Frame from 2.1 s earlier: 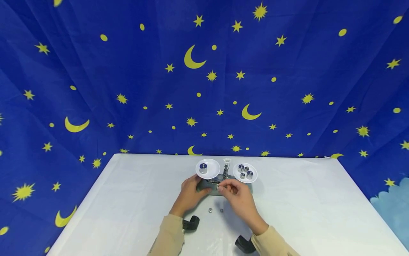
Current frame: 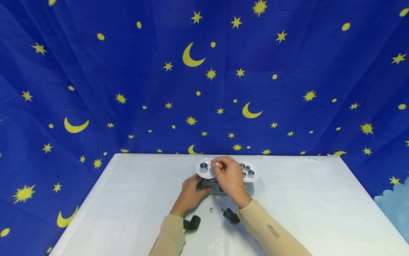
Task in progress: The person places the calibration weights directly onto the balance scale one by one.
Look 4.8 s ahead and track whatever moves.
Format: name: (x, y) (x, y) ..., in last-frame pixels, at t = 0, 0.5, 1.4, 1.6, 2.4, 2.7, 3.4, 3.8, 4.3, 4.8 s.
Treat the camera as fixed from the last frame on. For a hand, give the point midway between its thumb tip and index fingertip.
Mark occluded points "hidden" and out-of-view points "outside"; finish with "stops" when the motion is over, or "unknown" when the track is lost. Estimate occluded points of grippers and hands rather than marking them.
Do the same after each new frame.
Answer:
right hand: (210, 164) (208, 162) (208, 162) (208, 162) (208, 161) (208, 161) (210, 161) (213, 166) (215, 174) (214, 186)

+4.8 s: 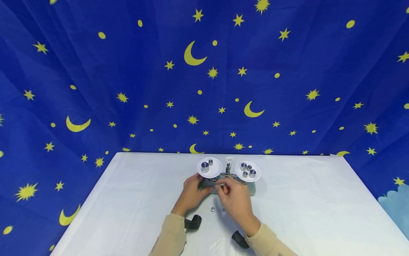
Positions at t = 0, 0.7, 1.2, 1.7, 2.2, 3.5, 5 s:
small silver calibration weight: (213, 209) (213, 209) (213, 209) (213, 209) (213, 209) (212, 209) (215, 200)
right hand: (215, 186) (211, 196) (210, 203) (210, 206) (211, 210) (212, 209) (214, 200)

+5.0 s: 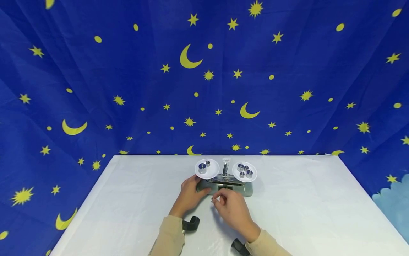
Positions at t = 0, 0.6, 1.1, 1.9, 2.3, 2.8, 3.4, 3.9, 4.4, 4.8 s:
small silver calibration weight: (212, 201) (211, 196) (212, 189) (212, 181) (211, 177) (210, 172) (209, 169) stops
right hand: (212, 200) (212, 197) (212, 190) (212, 181) (212, 177) (211, 172) (210, 169) stops

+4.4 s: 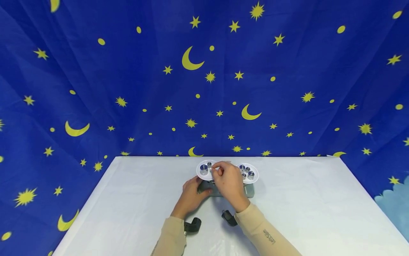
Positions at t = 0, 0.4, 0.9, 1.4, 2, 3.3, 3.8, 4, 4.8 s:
right hand: (211, 169) (211, 169) (211, 169) (211, 169) (210, 169) (217, 176) (218, 187) (219, 194) (220, 204)

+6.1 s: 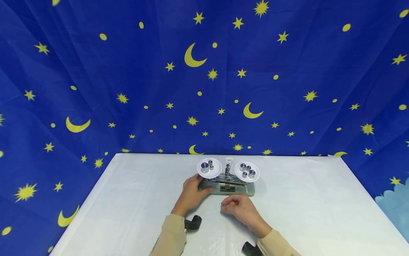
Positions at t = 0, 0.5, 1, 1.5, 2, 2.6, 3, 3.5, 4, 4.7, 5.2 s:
tiny silver calibration weight: (222, 208) (223, 208) (223, 208) (223, 208) (222, 209) (221, 209) (221, 208) (221, 206) (220, 202) (217, 195) (215, 189)
right hand: (220, 207) (220, 209) (220, 210) (220, 210) (220, 210) (219, 210) (219, 209) (219, 208) (218, 203) (215, 196) (213, 190)

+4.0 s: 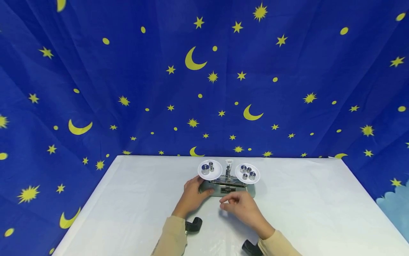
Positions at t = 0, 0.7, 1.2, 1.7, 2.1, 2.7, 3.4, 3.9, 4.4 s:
tiny silver calibration weight: (220, 203) (218, 196) (215, 190) (215, 185) (214, 181) (213, 177) (211, 174) stops
right hand: (218, 205) (215, 197) (214, 191) (213, 187) (213, 183) (211, 178) (209, 175) stops

